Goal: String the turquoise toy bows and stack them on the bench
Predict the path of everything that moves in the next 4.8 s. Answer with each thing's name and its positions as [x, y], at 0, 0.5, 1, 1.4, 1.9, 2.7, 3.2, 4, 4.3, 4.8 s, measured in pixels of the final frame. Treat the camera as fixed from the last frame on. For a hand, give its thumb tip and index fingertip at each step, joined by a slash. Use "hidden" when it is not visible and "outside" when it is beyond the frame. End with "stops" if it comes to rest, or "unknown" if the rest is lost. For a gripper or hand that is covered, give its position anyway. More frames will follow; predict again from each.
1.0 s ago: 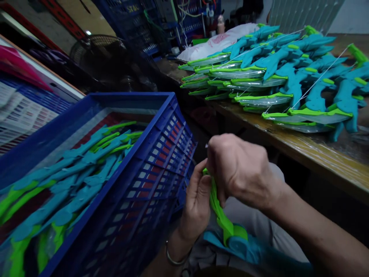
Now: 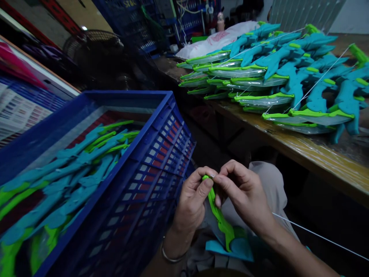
turquoise and green toy bow: [257, 254] [248, 247] [246, 245] [244, 245] [247, 245] [271, 258] [264, 239] [284, 255] [290, 258] [302, 265]
white bow string: [320, 236] [321, 241] [322, 244] [316, 241] [321, 245] [348, 264] [255, 187] [356, 266] [360, 271] [364, 276]
left hand: [213, 176]/[217, 179] [217, 170]/[219, 180] [218, 172]/[219, 179] [218, 170]/[220, 180] [221, 168]/[222, 178] [233, 169]/[232, 181] [274, 177]/[263, 191] [306, 166]/[286, 178] [307, 170]/[286, 172] [292, 170]/[280, 169]
right hand: [215, 175]/[222, 185] [223, 176]/[219, 183] [222, 173]/[222, 179] [225, 178]/[218, 180] [224, 178]/[222, 174] [255, 190]/[253, 196] [315, 229]/[308, 242] [300, 192]/[300, 190] [304, 189]/[296, 196] [323, 208]/[330, 214]

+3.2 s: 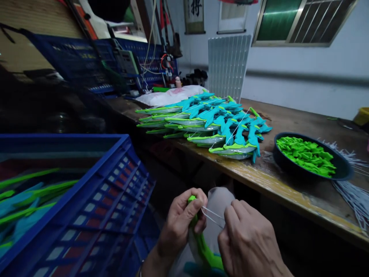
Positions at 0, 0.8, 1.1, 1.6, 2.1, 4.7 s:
turquoise and green toy bow: [216, 265] [234, 274] [239, 275] [249, 276] [245, 270] [243, 128]
white bow string: [214, 216] [292, 260] [290, 260] [287, 259] [281, 247] [233, 135]
left hand: [203, 198]/[201, 213] [219, 186]/[216, 197] [221, 188]/[216, 193] [216, 191]/[213, 191] [213, 188]/[210, 188] unknown
right hand: [228, 227]/[224, 238] [221, 205]/[220, 203] [222, 201]/[219, 208] [236, 212]/[238, 214] [228, 206]/[225, 202] [298, 154]/[301, 155]

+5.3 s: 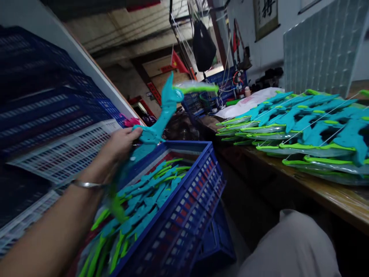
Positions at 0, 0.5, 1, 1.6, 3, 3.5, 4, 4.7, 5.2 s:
turquoise and green toy bow: [148, 138] [282, 161] [319, 251] [291, 249] [287, 253] [278, 225] [267, 191] [270, 196] [275, 196]
small green plastic insert: hidden outside outside [291, 254] [288, 249] hidden hidden hidden hidden
left hand: [149, 131]/[149, 137] [299, 151]/[276, 157] [336, 243]/[317, 246] [289, 255]/[289, 247] [298, 261]/[292, 249] unknown

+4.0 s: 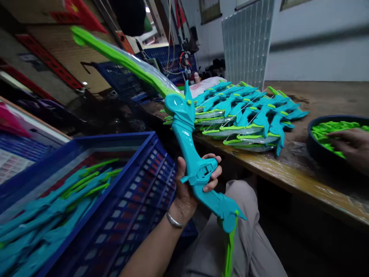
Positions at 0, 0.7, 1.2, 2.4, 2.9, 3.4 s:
turquoise and green toy bow: [201, 173] [207, 177] [209, 176] [238, 172] [234, 170] [171, 175]
small green plastic insert: hidden [209, 178] [216, 177] [240, 172] [235, 169] [170, 173]
left hand: [181, 155]/[212, 156] [196, 162]/[211, 165] [215, 180]/[215, 170] [247, 186]/[238, 172] [244, 186]/[236, 176] [205, 164]/[203, 147]
right hand: [324, 132]/[324, 141] [216, 174]/[214, 174] [216, 176]/[220, 159] outside outside outside

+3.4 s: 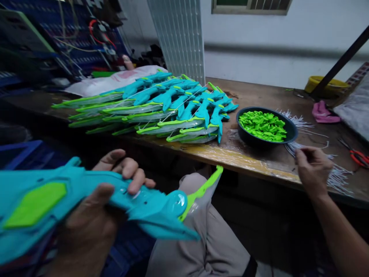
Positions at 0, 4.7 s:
turquoise and green toy bow: [39, 206] [152, 249]
left hand: [117, 172]/[121, 150] [34, 241]/[69, 232]
right hand: [296, 149]/[297, 150] [152, 196]/[154, 196]

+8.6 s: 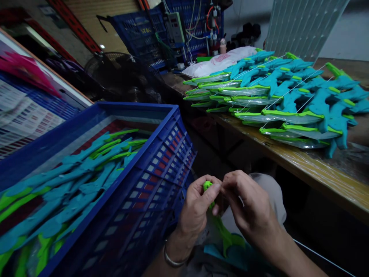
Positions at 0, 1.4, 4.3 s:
turquoise and green toy bow: [251, 260] [251, 260] [332, 118]
white bow string: [320, 256] [321, 255] [297, 111]
right hand: [226, 187]/[224, 197] [225, 187]/[221, 186] unknown

